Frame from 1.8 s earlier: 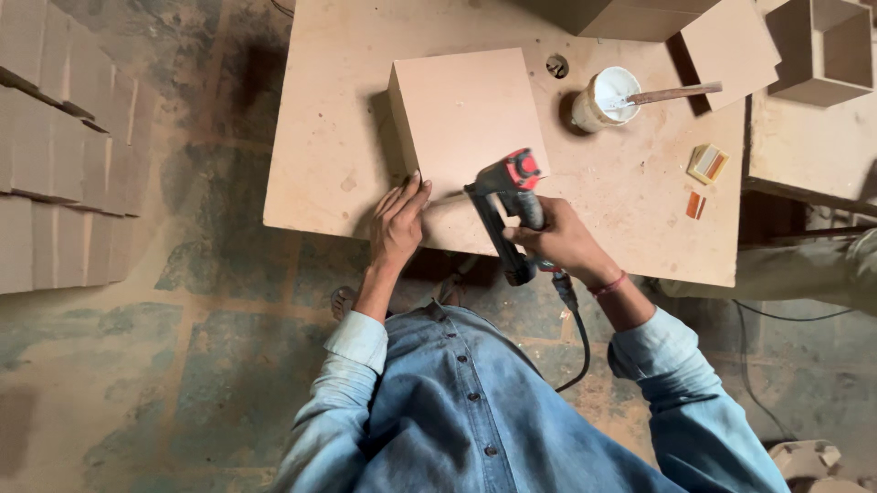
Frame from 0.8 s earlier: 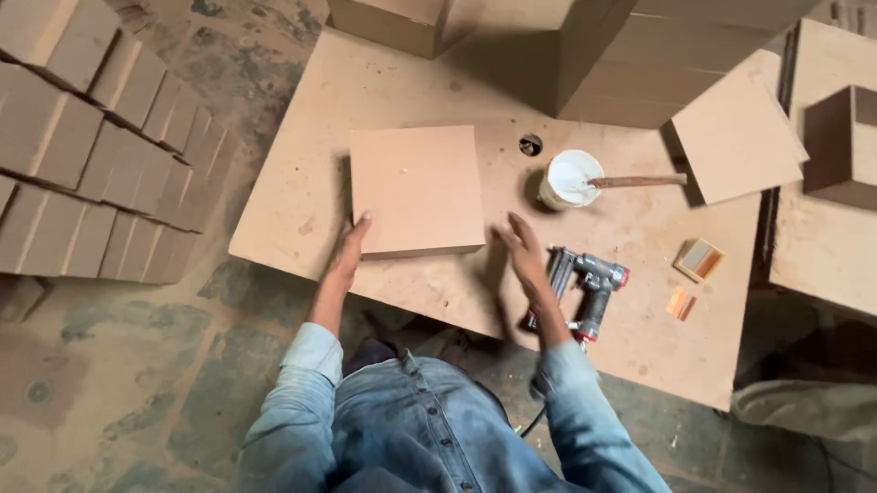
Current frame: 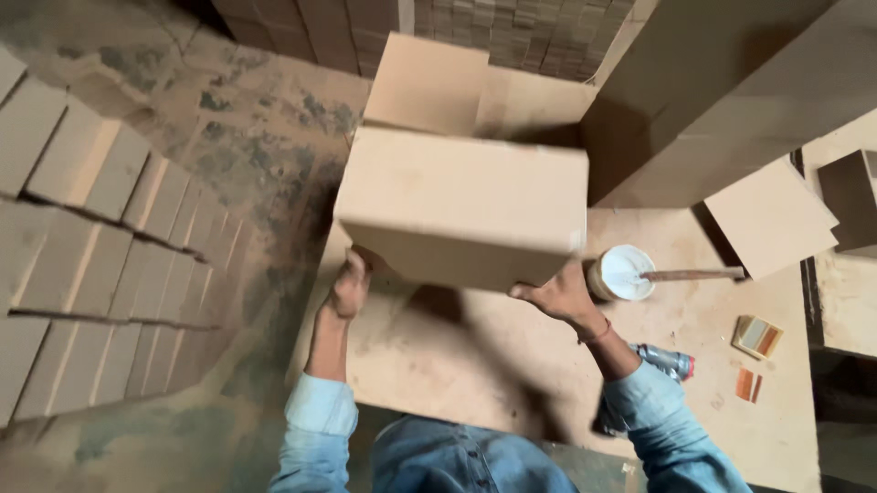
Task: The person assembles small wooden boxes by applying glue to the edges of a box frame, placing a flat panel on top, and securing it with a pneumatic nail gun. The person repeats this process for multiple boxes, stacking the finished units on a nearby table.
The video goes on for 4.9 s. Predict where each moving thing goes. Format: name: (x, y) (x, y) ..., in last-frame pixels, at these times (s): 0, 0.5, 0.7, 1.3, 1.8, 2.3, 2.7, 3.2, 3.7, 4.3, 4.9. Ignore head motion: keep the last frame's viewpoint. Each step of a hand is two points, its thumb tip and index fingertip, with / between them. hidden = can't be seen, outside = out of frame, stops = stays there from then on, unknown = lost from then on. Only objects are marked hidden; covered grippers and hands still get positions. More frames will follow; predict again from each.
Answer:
closed wooden box: (463, 205) (426, 49) (435, 51) (444, 58) (446, 53) (439, 16) stops
open square wooden box frame: (852, 199) (852, 199) (852, 199) (852, 199) (852, 199) (852, 199) (852, 199) outside outside (577, 307) (481, 309)
wooden glue spreader stick: (687, 275) (687, 275) (687, 275) (687, 275) (687, 275) (687, 275) (687, 275) (687, 275) (687, 275) (687, 275) (662, 259)
left hand: (354, 257)/(380, 223) (392, 117)/(377, 85) (392, 109)/(371, 64) (397, 107)/(387, 95) (396, 103)/(383, 86) (364, 139)/(359, 118) (399, 240)/(394, 229) unknown
right hand: (503, 279)/(516, 237) (469, 67)/(473, 65) (471, 75)/(476, 82) (484, 92)/(494, 106) (478, 132)/(485, 122) (507, 145)/(519, 116) (779, 226)/(793, 220) (829, 230)/(865, 227) (866, 279)/(866, 275) (637, 389)/(631, 371) (677, 266)/(676, 262)

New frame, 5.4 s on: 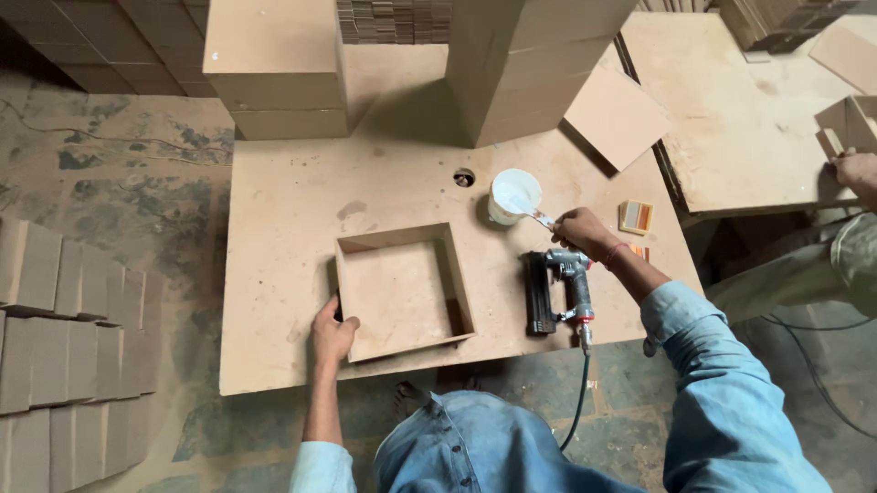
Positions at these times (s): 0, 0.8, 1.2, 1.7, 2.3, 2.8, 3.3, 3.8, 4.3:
open square wooden box frame: (403, 290) (400, 265) (400, 265) (399, 263) (419, 258) (427, 256) (415, 253) stops
wooden glue spreader stick: (545, 222) (479, 226) (487, 245) (477, 306) (465, 334) (434, 349) (488, 284) (445, 330) (543, 324)
left hand: (354, 321)/(349, 293) (352, 325)/(324, 309) (347, 388)/(317, 378) (368, 330)/(350, 291) (377, 315)/(372, 298) (368, 295)/(380, 246) (424, 317)/(419, 298) (328, 274)/(325, 252) (392, 310)/(399, 273)
right hand: (555, 223)/(552, 230) (502, 245)/(492, 224) (514, 263)/(494, 245) (513, 326)/(487, 303) (475, 370)/(470, 337) (456, 395)/(445, 352) (492, 318)/(500, 291) (467, 372)/(455, 329) (537, 353)/(544, 337)

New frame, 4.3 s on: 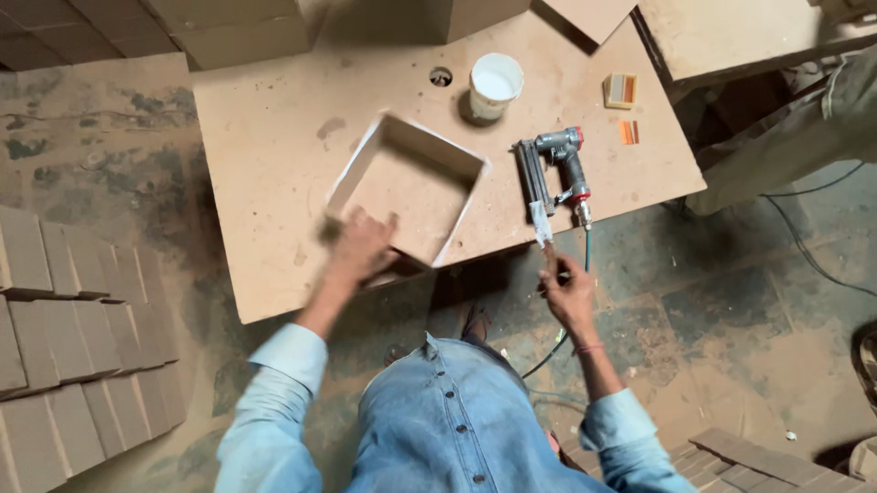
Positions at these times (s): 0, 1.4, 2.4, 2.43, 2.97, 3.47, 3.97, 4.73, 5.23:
wooden glue spreader stick: (545, 240) (410, 194) (484, 211) (487, 217) (471, 247) (426, 289) (524, 200) (557, 85) (557, 85)
flat square wooden panel: (592, 15) (592, 15) (592, 15) (592, 15) (592, 15) (592, 15) (592, 15) outside outside
left hand: (394, 252)/(395, 214) (346, 281)/(336, 264) (340, 352)/(329, 339) (342, 348)/(332, 334) (354, 313)/(348, 299) (354, 320)/(348, 306) (334, 301)/(328, 291) (314, 300)/(306, 307) (384, 246)/(374, 233)
right hand: (542, 270)/(547, 253) (421, 215)/(418, 194) (502, 232)/(491, 205) (504, 238)/(494, 209) (498, 287)/(484, 248) (454, 326)/(441, 280) (554, 226)/(536, 197) (598, 51)/(611, 23) (749, 47)/(756, 23)

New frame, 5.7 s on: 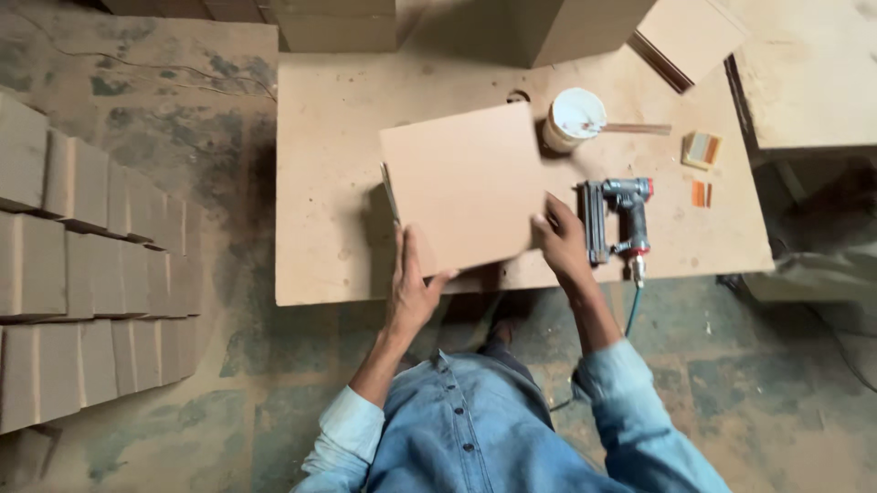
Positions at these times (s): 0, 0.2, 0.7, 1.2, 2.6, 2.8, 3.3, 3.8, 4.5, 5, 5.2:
red and gray pneumatic nail gun: (617, 215) (617, 215) (617, 215) (617, 215) (564, 237) (548, 246) (547, 249) (541, 253) (498, 265) (461, 275) (453, 278)
open square wooden box frame: (459, 208) (447, 213) (444, 213) (453, 206) (435, 200) (432, 202) (431, 202) (431, 200) (432, 203) stops
flat square wooden panel: (465, 188) (438, 203) (452, 207) (481, 192) (423, 192) (410, 196) (402, 198) (399, 199) (384, 207) (380, 209) (375, 211)
left hand: (455, 272)/(408, 225) (440, 271)/(395, 231) (435, 273)/(394, 239) (426, 270)/(403, 248) (420, 265)/(397, 244) (420, 265)/(397, 243) (422, 266)/(398, 244) (422, 266)/(399, 243) (416, 269)/(404, 244) (407, 270)/(411, 243) (407, 271)/(413, 241)
right hand: (536, 218)/(538, 193) (513, 212)/(513, 191) (507, 215)/(513, 194) (530, 241)/(529, 232) (566, 265)/(566, 250) (543, 275)/(545, 257) (542, 277)/(548, 268) (536, 282)/(542, 270) (498, 299)/(507, 288) (465, 310)/(470, 294) (456, 312)/(458, 293)

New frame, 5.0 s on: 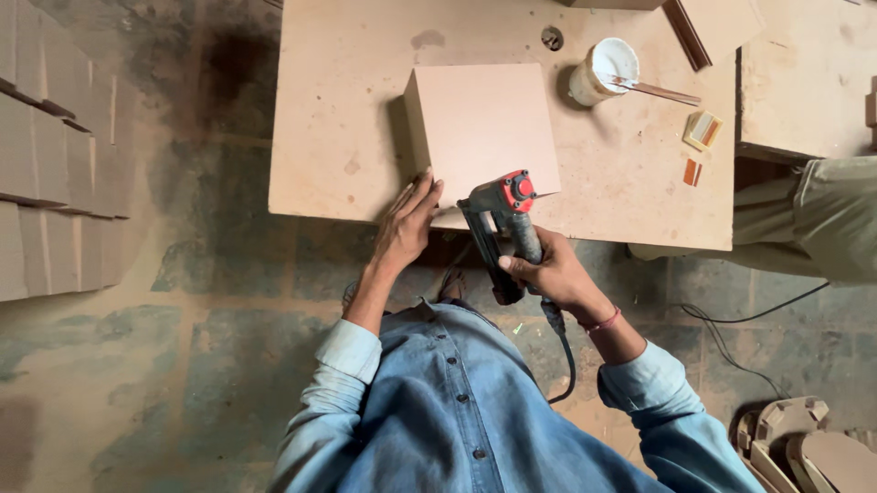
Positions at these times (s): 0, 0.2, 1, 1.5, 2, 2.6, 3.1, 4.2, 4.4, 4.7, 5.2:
red and gray pneumatic nail gun: (503, 225) (496, 228) (558, 223) (593, 201) (568, 110) (546, 104) (533, 135) (514, 182) (522, 181) (547, 191) (551, 177)
open square wooden box frame: (478, 142) (479, 144) (468, 142) (416, 122) (397, 135) (399, 135) (404, 136) (413, 136) (409, 137) (331, 161) (390, 138)
flat square wooden panel: (486, 136) (487, 137) (469, 135) (417, 113) (397, 126) (397, 127) (403, 127) (412, 126) (409, 127) (328, 152) (390, 131)
left hand: (425, 210)/(438, 182) (425, 212)/(442, 180) (435, 187)/(407, 161) (505, 120)/(493, 68) (487, 120)/(481, 84) (486, 121)/(477, 80) (461, 188)/(437, 159) (458, 210)/(418, 189) (442, 218)/(405, 194) (245, 161)/(195, 160) (438, 127)/(422, 89)
right hand: (502, 262)/(505, 247) (493, 263)/(493, 243) (541, 246)/(551, 233) (584, 230)/(590, 221) (575, 145)/(573, 126) (557, 140)/(550, 116) (549, 173)/(536, 148) (541, 218)/(522, 193) (547, 217)/(536, 197) (563, 222)/(557, 205) (555, 208)/(554, 190)

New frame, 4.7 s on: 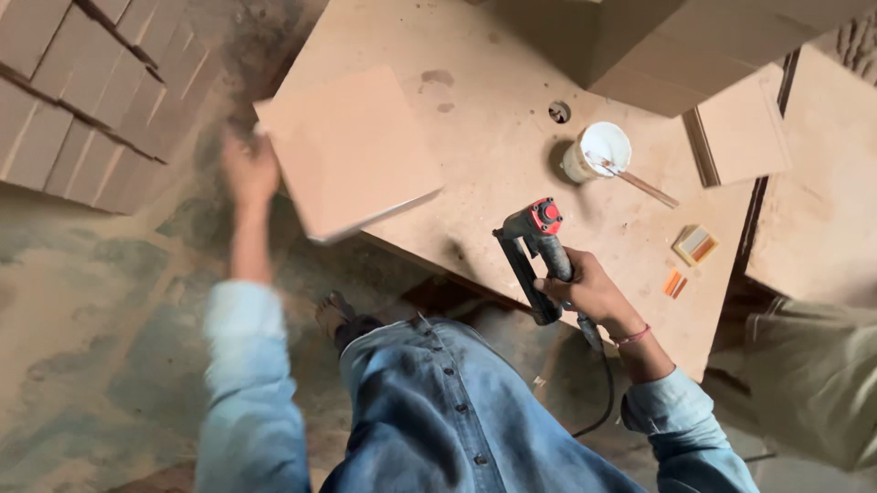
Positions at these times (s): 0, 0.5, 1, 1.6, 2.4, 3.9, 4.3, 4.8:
red and gray pneumatic nail gun: (534, 252) (543, 241) (536, 190) (521, 206) (475, 239) (538, 270) (532, 263) (527, 260)
open square wooden box frame: (349, 160) (409, 159) (405, 160) (413, 157) (419, 154) (476, 162) (476, 156) (474, 155)
flat square wooden panel: (349, 152) (411, 152) (410, 152) (418, 150) (423, 147) (480, 157) stops
left hand: (272, 131)/(231, 115) (455, 165)/(452, 128) (467, 196)/(477, 175) (456, 214)/(447, 177) (425, 238)/(405, 192) (476, 226)/(480, 204) stops
right hand: (539, 285)/(540, 268) (537, 269)/(541, 253) (532, 219)/(534, 200) (523, 238)/(523, 217) (486, 279)/(480, 248) (523, 294)/(530, 279) (513, 288)/(521, 276) (510, 289)/(520, 267)

